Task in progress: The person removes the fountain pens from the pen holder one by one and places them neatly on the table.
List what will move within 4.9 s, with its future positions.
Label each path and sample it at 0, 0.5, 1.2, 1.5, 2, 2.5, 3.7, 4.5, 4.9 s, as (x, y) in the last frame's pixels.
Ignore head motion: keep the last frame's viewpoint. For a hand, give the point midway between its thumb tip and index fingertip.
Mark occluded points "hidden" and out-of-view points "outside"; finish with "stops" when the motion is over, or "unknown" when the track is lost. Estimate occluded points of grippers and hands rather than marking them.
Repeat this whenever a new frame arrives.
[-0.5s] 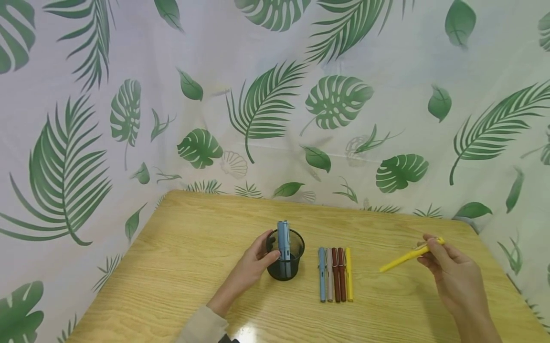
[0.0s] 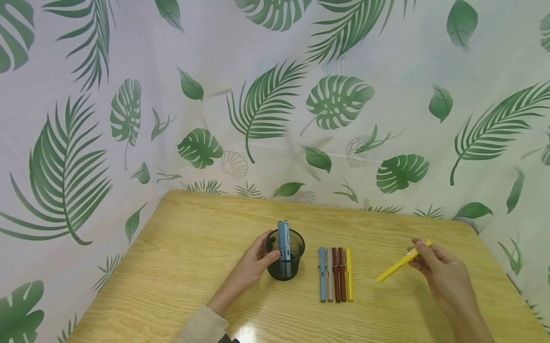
yellow fountain pen: (404, 261) (393, 268) (370, 273) (369, 274) (367, 278) (366, 277) (362, 274) stops
right hand: (408, 239) (393, 243) (377, 245) (371, 244) (366, 245) (362, 245) (359, 249) (346, 237) (328, 230)

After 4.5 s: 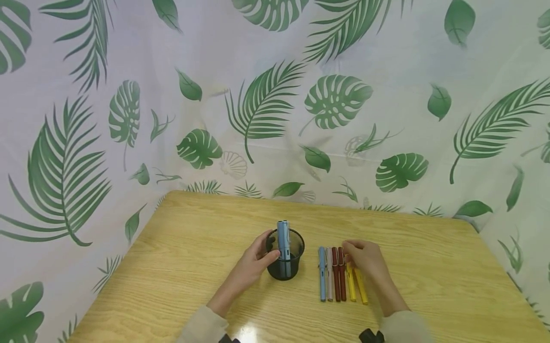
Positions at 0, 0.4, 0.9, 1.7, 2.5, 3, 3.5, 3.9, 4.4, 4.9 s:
light blue fountain pen: (286, 248) (286, 248) (286, 248) (287, 247) (292, 241) (307, 233) (341, 232) (366, 238) (394, 248) (411, 255)
right hand: (346, 237) (328, 229) (306, 224) (290, 222) (307, 224) (328, 223) (358, 221) (383, 227) (408, 234) (423, 237)

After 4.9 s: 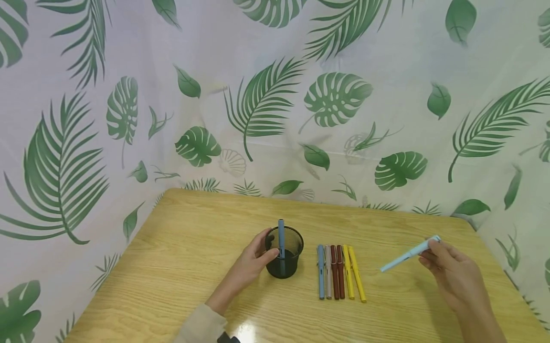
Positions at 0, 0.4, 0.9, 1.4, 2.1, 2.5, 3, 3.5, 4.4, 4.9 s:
light blue fountain pen: (410, 253) (406, 260) (399, 264) (385, 269) (376, 272) (372, 273) (370, 275) (370, 276) (366, 274) (366, 274)
right hand: (421, 236) (414, 239) (404, 239) (389, 240) (378, 244) (374, 244) (370, 246) (368, 246) (368, 243) (349, 231)

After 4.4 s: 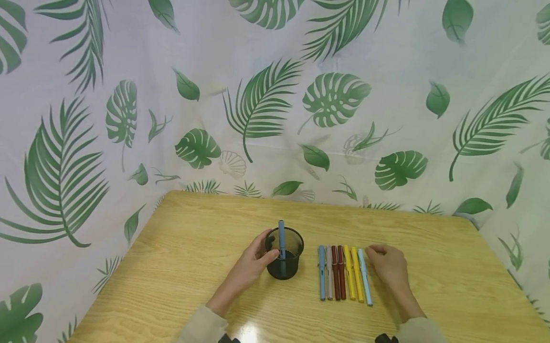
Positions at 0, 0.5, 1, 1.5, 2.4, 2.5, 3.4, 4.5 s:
gray-blue fountain pen: (282, 247) (282, 247) (282, 247) (282, 247) (291, 244) (291, 243) (311, 235) (406, 250)
right hand: (369, 243) (350, 231) (320, 223) (296, 220) (294, 223) (298, 223) (329, 219) (415, 227)

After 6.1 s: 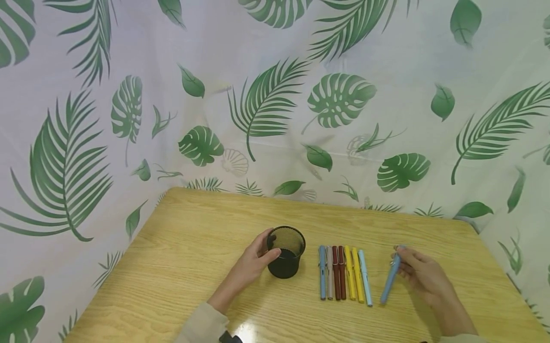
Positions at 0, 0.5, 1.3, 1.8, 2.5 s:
gray-blue fountain pen: (392, 275) (385, 277) (377, 279) stops
right hand: (394, 243) (384, 245) (377, 246) (373, 247) (373, 249)

